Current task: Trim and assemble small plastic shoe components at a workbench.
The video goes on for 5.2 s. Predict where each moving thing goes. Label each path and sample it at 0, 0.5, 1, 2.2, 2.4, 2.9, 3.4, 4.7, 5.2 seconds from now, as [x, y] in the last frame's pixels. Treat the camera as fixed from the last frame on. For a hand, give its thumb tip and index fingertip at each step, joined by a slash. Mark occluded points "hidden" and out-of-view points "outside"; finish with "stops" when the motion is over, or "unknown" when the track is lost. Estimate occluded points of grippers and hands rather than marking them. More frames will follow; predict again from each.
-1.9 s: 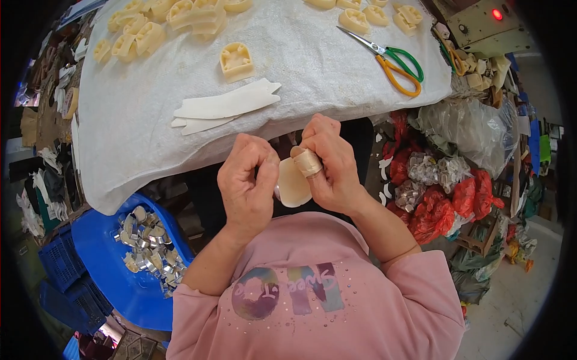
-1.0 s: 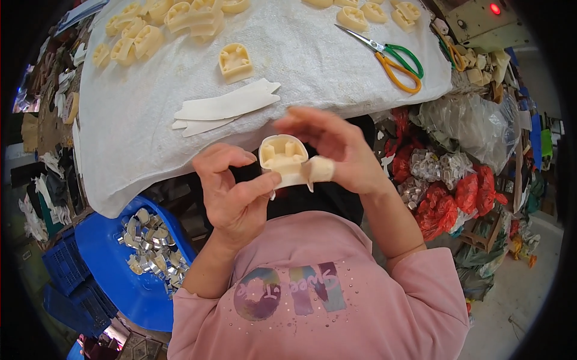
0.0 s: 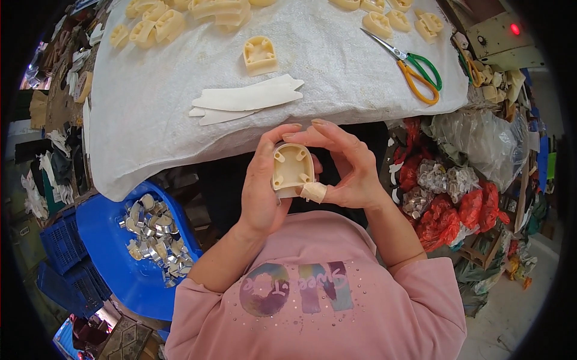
cream plastic heel with silver wrap: [293, 169] [298, 175] [294, 170] [297, 171] [294, 170] [286, 157] [278, 146] [300, 165] [293, 154]
left hand: [271, 141]/[294, 125] [241, 151]/[293, 116] [270, 142]/[272, 112] [267, 148]/[285, 128] [272, 154]/[279, 132] [256, 143]/[277, 120] [222, 131]/[266, 103] [308, 173]/[290, 138] [308, 158]/[282, 131]
right hand: [299, 191]/[311, 122] [306, 126]/[287, 134] [298, 155]/[281, 131] [300, 139]/[291, 142] [294, 152]/[287, 147] [299, 155]/[282, 126] [317, 132]/[303, 103] [319, 134]/[302, 142] [315, 134]/[298, 121]

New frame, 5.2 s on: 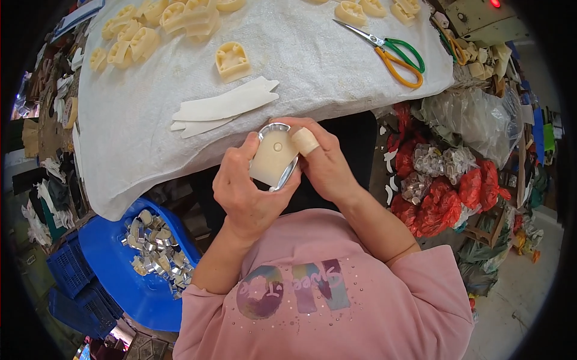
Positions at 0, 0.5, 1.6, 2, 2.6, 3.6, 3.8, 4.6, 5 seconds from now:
cream plastic heel with silver wrap: [274, 157] [270, 153] [295, 155] [294, 165] [277, 152] [293, 128] [302, 120] [314, 102] [309, 103]
scissors with green and orange handles: [385, 48] [385, 48] [385, 48] [385, 48] [385, 48] [384, 46] [386, 46] [370, 145] [359, 141]
left hand: [291, 158]/[258, 135] [281, 159]/[261, 131] [278, 171]/[269, 165] [286, 176]/[277, 176] [268, 164]/[276, 161] [289, 151]/[289, 103] [297, 140]/[300, 96] [299, 120]/[313, 81] [297, 120]/[310, 82]
right hand: [293, 133]/[276, 123] [289, 142]/[273, 116] [298, 123]/[289, 133] [290, 134]/[278, 143] [301, 127]/[283, 132] [401, 69]/[391, 43] [401, 64]/[392, 35] [362, 176]/[350, 147] [356, 162]/[338, 148]

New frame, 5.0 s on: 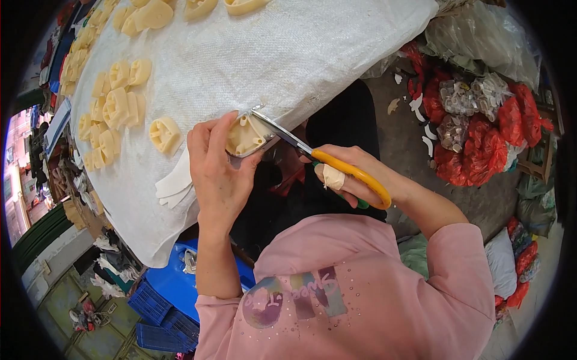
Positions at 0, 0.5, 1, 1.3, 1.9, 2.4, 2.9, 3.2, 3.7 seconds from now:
cream plastic heel with silver wrap: [250, 134] [249, 131] [253, 116] [249, 116] [246, 116] [245, 116] [243, 111] [197, 137] [182, 264]
scissors with green and orange handles: [317, 156] [322, 165] [398, 77] [374, 21] [295, 29] [332, 56] [356, 35] [295, 27] [233, 63]
left hand: [249, 155]/[235, 116] [250, 153]/[235, 114] [249, 139]/[236, 94] [247, 142]/[239, 96] [247, 138]/[236, 96] [249, 137]/[235, 99] [242, 133]/[228, 91] [214, 174]/[193, 113] [190, 262]/[175, 264]
right hand: [324, 179]/[305, 165] [323, 186]/[310, 161] [416, 137]/[369, 62] [352, 63]/[334, 1] [291, 54]/[280, 22] [341, 77]/[312, 34] [345, 58]/[336, 9] [303, 59]/[300, 3] [273, 66]/[254, 45]

